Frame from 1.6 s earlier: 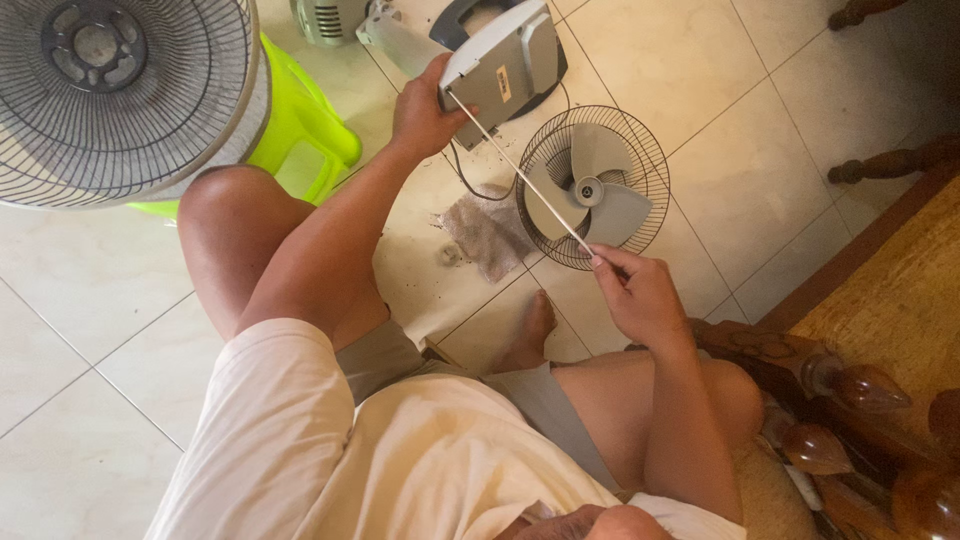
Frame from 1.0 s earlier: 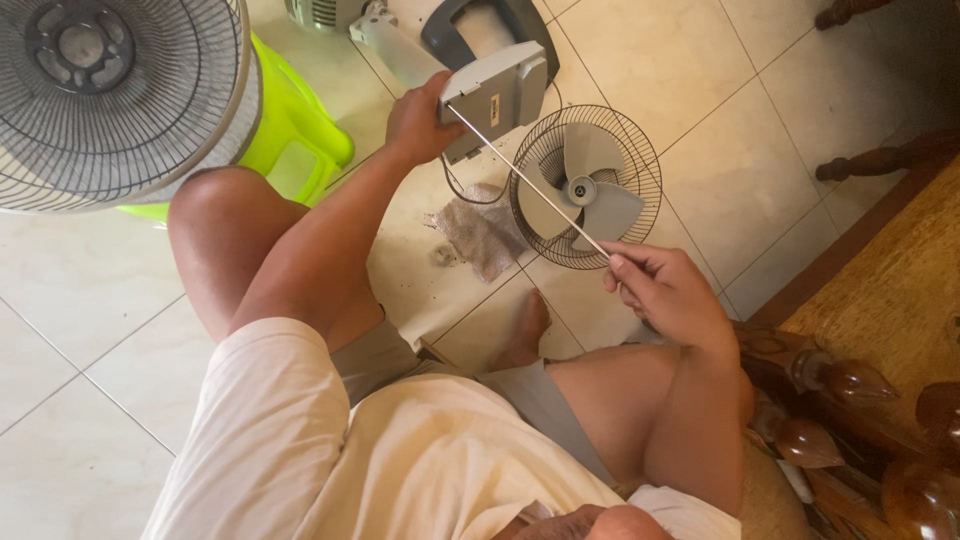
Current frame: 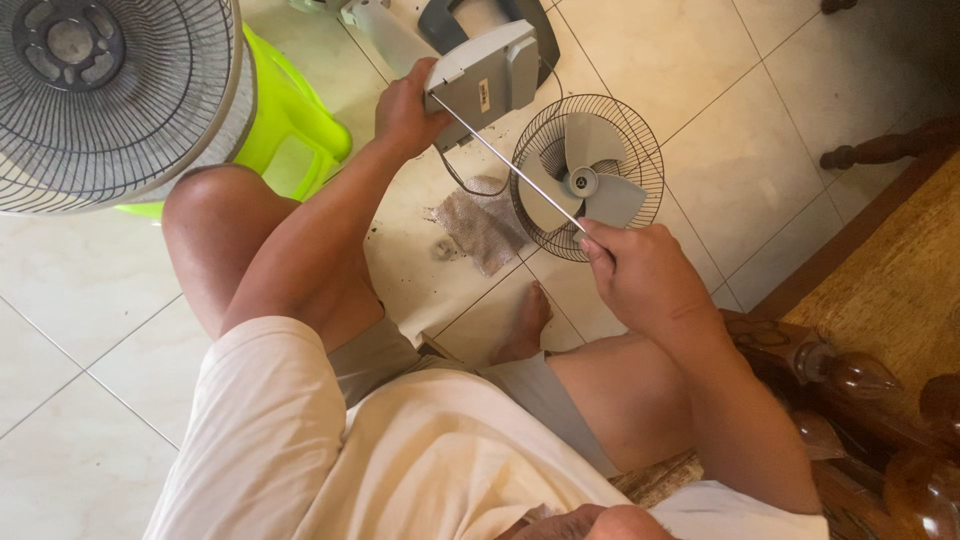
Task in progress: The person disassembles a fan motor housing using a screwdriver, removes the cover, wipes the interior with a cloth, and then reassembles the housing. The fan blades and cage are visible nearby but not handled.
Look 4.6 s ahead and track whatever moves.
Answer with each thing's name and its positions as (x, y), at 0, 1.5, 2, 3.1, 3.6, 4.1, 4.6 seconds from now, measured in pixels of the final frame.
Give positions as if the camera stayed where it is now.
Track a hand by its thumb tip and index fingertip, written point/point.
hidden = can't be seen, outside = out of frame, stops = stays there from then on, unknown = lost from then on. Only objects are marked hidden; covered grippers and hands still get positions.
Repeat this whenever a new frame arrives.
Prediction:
right hand: (581, 240)/(576, 222) (595, 244)/(614, 229) (590, 250)/(606, 249) (572, 250)/(591, 229) (572, 247)/(598, 232) (578, 238)/(598, 256) (574, 253)/(596, 226)

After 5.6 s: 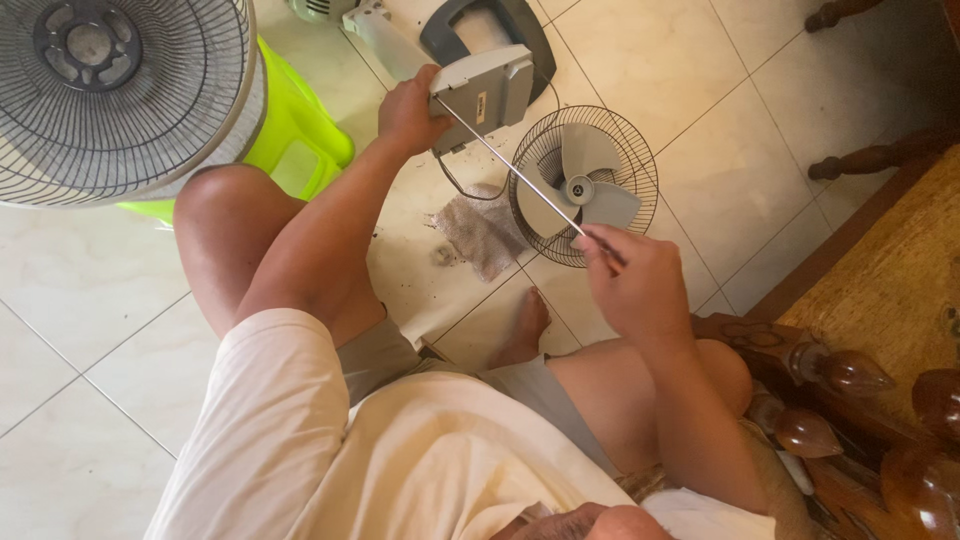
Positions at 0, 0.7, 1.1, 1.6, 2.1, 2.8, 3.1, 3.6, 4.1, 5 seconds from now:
long screwdriver with orange and black handle: (537, 192) (530, 187) (549, 186) (529, 184) (542, 183) (533, 187) (535, 187) (524, 175) (532, 181) (543, 168)
gray plastic fan housing: (482, 96) (484, 91) (483, 93) (482, 91) (483, 91) (482, 93) (481, 92) (483, 93) (484, 90) (485, 74)
left hand: (451, 123)/(439, 74) (453, 119)/(440, 72) (452, 121)/(438, 72) (450, 118)/(437, 70) (449, 119)/(437, 72) (453, 121)/(439, 72) (450, 119)/(438, 68) (451, 120)/(439, 70) (451, 117)/(438, 69) (454, 98)/(431, 53)
right hand: (580, 238)/(583, 223) (582, 249)/(571, 223) (610, 221)/(594, 222) (591, 248)/(577, 218) (601, 226)/(588, 227) (583, 248)/(585, 232) (591, 233)/(572, 242) (589, 229)/(584, 202) (586, 237)/(585, 229) (626, 216)/(603, 213)

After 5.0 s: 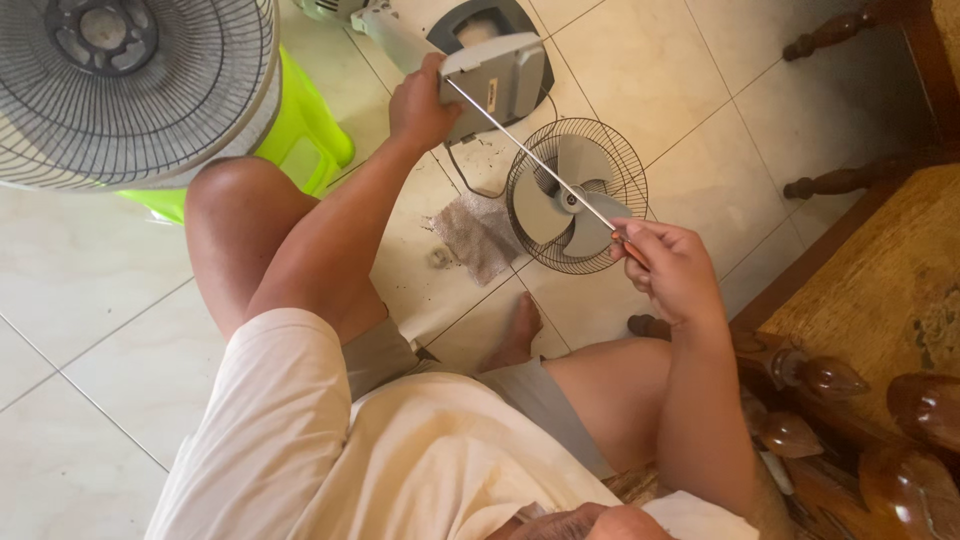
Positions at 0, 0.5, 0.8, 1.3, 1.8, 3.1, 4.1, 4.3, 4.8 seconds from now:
right hand: (632, 225)/(608, 222) (599, 260)/(591, 231) (614, 239)/(601, 242) (605, 244)/(603, 225) (604, 244)/(615, 220) (595, 231)/(631, 198) (603, 228)/(615, 210) (605, 223)/(612, 227) (602, 223)/(633, 193)

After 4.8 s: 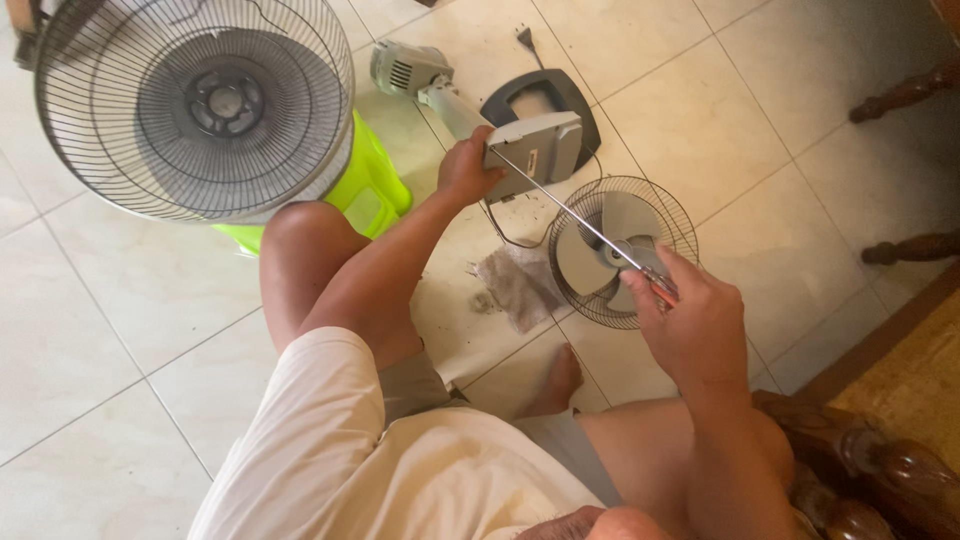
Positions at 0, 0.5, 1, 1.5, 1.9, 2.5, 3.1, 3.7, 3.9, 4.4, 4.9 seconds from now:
long screwdriver with orange and black handle: (590, 228) (616, 200) (625, 197) (626, 193) (618, 200) (620, 199) (638, 176) (570, 221) (533, 242) (508, 269) (491, 275)
gray plastic fan housing: (533, 153) (520, 133) (521, 131) (520, 130) (517, 130) (519, 129) (516, 128) (498, 92) (496, 88) (490, 86) (488, 85)
left hand: (503, 172)/(491, 132) (493, 152)/(477, 114) (494, 151)/(475, 112) (491, 150)/(475, 111) (491, 148)/(475, 111) (490, 148)/(472, 109) (489, 146)/(470, 104) (473, 121)/(444, 91) (472, 118)/(440, 87) (467, 118)/(436, 88) (463, 120)/(428, 85)
right hand: (625, 271)/(657, 243) (631, 254)/(643, 228) (641, 253)/(649, 234) (657, 246)/(666, 233) (650, 252)/(653, 240) (649, 246)/(654, 233) (682, 235)/(680, 231) (563, 215)/(557, 222) (532, 235)/(531, 240) (504, 257)/(509, 258) (489, 262)/(497, 260)

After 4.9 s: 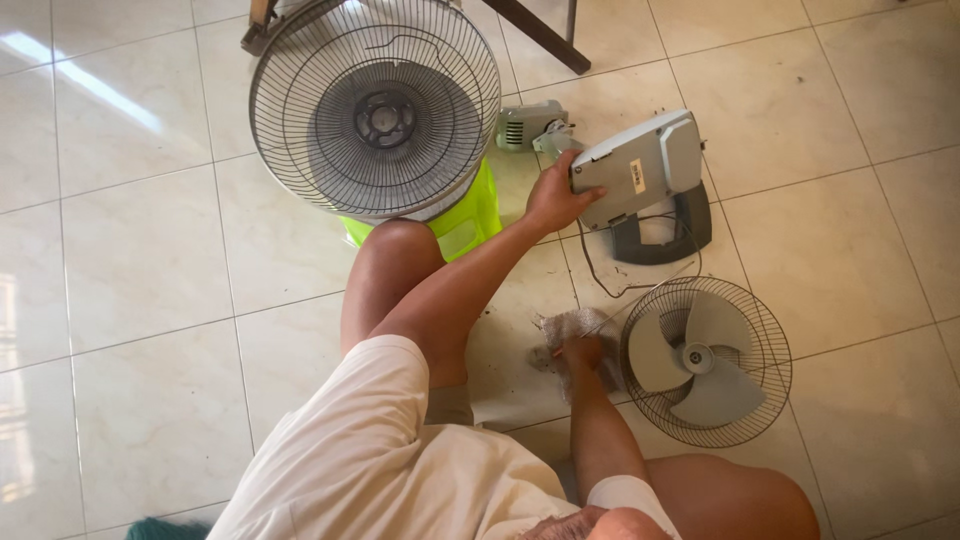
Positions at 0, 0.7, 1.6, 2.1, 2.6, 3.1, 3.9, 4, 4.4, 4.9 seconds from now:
right hand: (579, 329)/(586, 331) (576, 184)/(590, 173) (587, 174)/(594, 174) stops

